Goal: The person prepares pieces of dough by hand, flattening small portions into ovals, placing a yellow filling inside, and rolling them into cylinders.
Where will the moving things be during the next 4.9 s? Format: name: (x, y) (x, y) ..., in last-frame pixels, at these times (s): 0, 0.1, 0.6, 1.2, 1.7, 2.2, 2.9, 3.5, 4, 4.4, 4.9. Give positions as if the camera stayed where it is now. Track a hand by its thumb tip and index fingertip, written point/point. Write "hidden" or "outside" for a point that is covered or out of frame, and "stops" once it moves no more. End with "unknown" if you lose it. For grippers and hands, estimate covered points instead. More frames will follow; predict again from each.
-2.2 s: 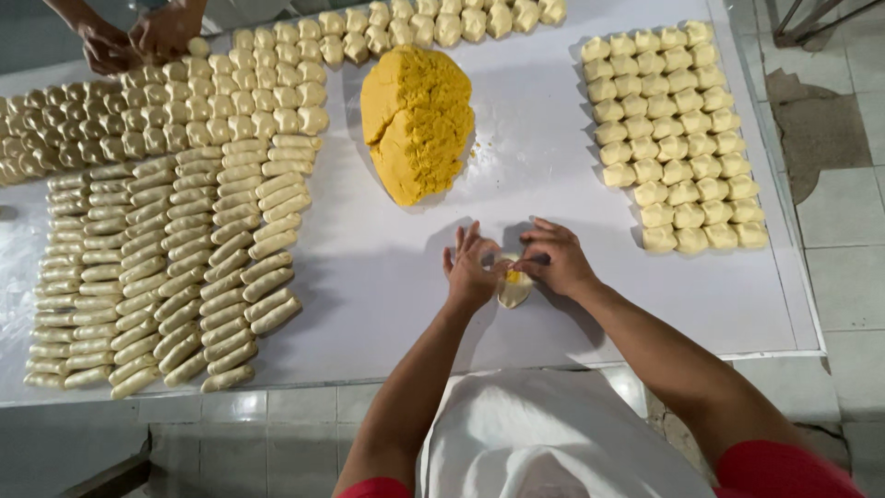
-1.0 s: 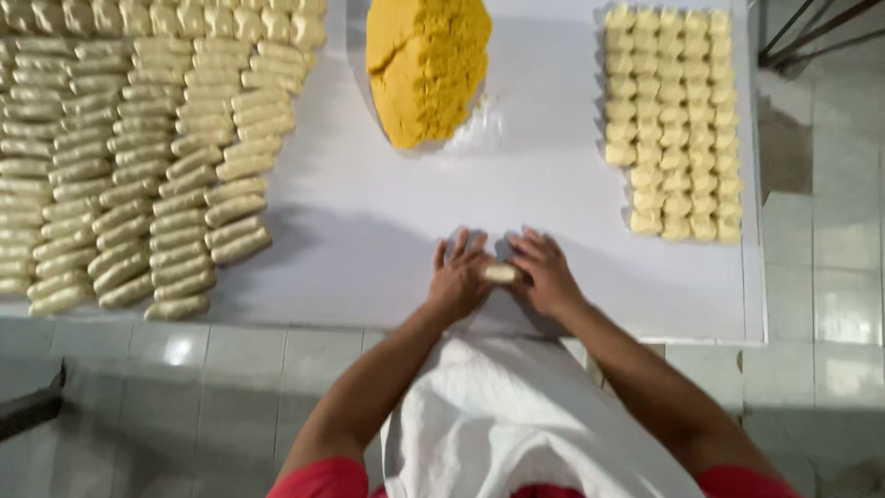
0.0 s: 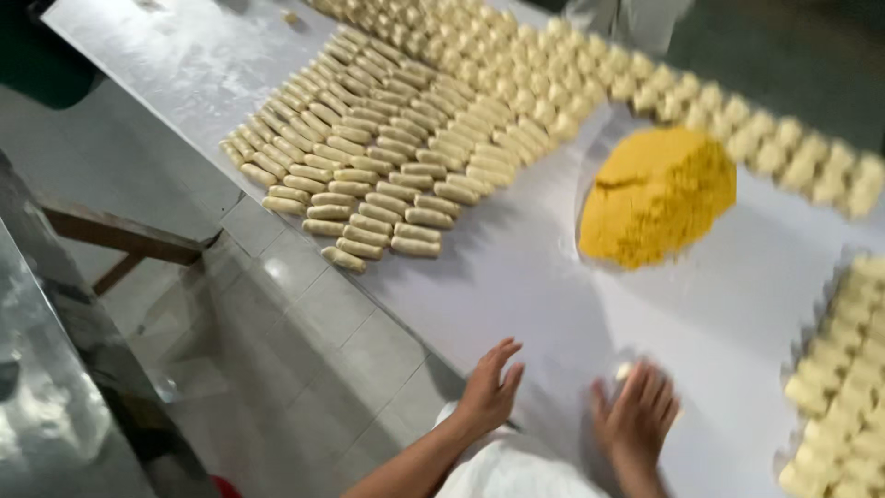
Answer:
pale dough piece: (626, 373) (621, 371) (614, 367) (386, 260) (457, 252) stops
pale dough piece: (805, 393) (805, 393) (805, 393) (805, 393) (718, 324) (664, 390) (656, 380) (667, 386) (661, 391) stops
pinch of yellow filling: hidden hidden hidden hidden hidden hidden hidden hidden hidden (725, 225) (673, 370)
left hand: (522, 365)/(520, 342) (513, 361)/(511, 343) (545, 375)/(553, 353) (389, 261)/(387, 253) (485, 350)/(483, 334) (639, 413)/(654, 403) (646, 426)/(658, 398) (610, 433)/(632, 417) (535, 372)/(540, 359) (538, 377)/(543, 362) (620, 383)/(646, 366)
right hand: (604, 369)/(651, 345) (602, 372)/(650, 345) (609, 379)/(624, 357) (663, 411)/(678, 391) (733, 351)/(727, 320) (680, 382)/(707, 390) (659, 321)/(690, 298) (637, 441)/(644, 423) (705, 210)/(749, 186) (723, 227)/(733, 221) (673, 382)/(684, 376)

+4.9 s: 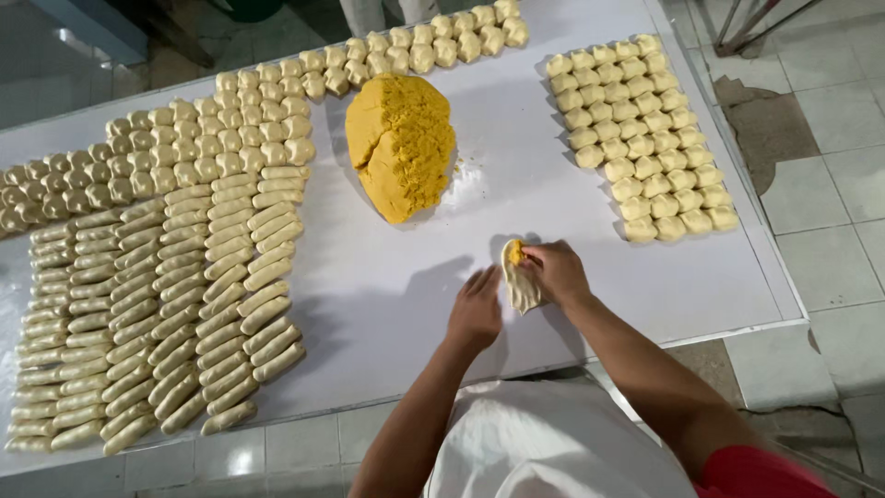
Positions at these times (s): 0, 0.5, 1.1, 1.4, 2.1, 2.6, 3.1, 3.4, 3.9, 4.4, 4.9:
pale dough piece: (521, 278) (524, 282) (519, 264) (510, 287) (506, 285) (503, 306) (532, 307) (553, 271) (489, 270) (489, 282) (367, 354)
pinch of yellow filling: (516, 253) (521, 261) (519, 249) (510, 283) (508, 289) hidden hidden hidden hidden hidden hidden
left hand: (494, 299)/(497, 270) (508, 276)/(507, 246) (523, 280)/(511, 249) (504, 262)/(476, 232) (502, 281)/(494, 253) (505, 306)/(498, 281) (532, 324)/(517, 282) (485, 311)/(465, 282) unknown
right hand: (523, 261)/(525, 250) (529, 293)/(538, 262) (526, 274)/(527, 250) (517, 262)/(516, 229) (507, 283)/(514, 252) (511, 297)/(512, 280) (542, 309)/(538, 289) (510, 322)/(515, 274) (473, 272)/(489, 230) (492, 292)/(500, 262) (466, 333)/(461, 300)

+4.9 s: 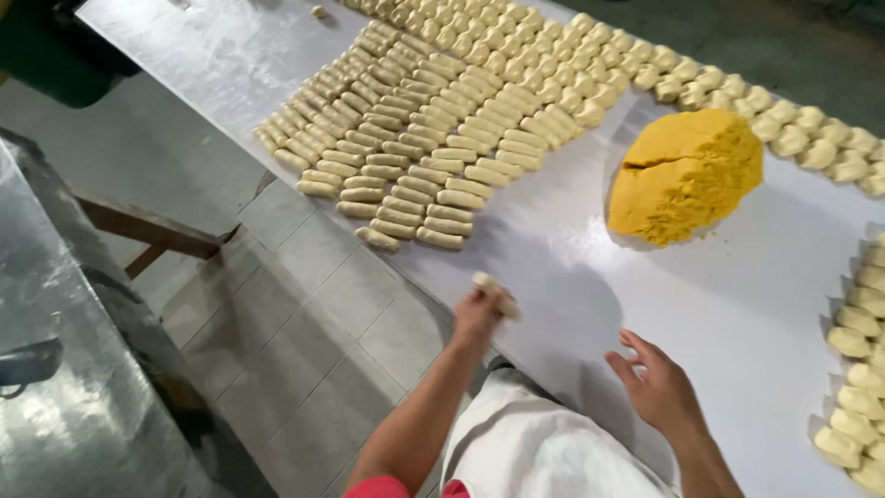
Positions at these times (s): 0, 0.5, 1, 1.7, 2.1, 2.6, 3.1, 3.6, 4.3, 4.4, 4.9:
pale dough piece: (496, 295) (424, 245) (434, 249) stops
pale dough piece: (848, 342) (858, 334) (715, 364) (681, 351) (665, 350) (656, 356) (668, 357) (668, 357) (679, 357) (674, 362) (683, 349)
pinch of yellow filling: hidden hidden hidden hidden hidden hidden hidden (770, 197) (678, 352) (674, 353) (676, 343)
left hand: (502, 292)/(503, 290) (467, 264)/(461, 250) (623, 346)/(627, 336) (645, 401)/(661, 368) (641, 392)/(645, 383) (600, 405)/(610, 390) (581, 366)/(581, 346) (573, 355)/(573, 337) (651, 372)/(676, 350) (646, 369)/(670, 348) (655, 372)/(668, 341)
right hand: (609, 359)/(624, 334) (808, 359)/(825, 334) (706, 363)/(721, 368) (657, 295)/(690, 273) (669, 330)/(682, 318) (654, 379)/(656, 372) (693, 143)/(719, 125) (762, 199)/(764, 191) (649, 385)/(662, 374) (644, 390)/(664, 374) (656, 374)/(683, 355)

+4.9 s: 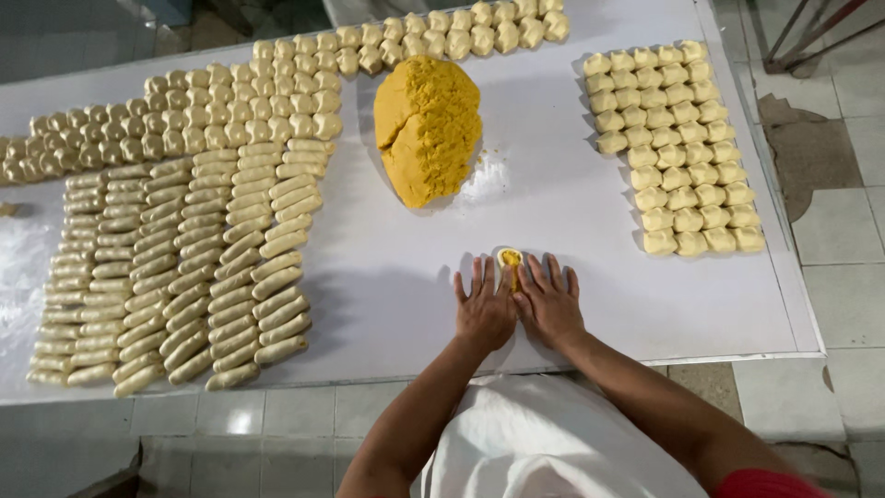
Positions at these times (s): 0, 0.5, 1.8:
pale dough piece: (510, 270) (510, 305) (523, 309)
pinch of yellow filling: (510, 263) (508, 297) hidden
left hand: (512, 298)/(505, 266) (500, 284)/(495, 273) (510, 335)/(499, 293)
right hand: (517, 297)/(523, 266) (514, 287)/(513, 273) (534, 326)/(532, 300)

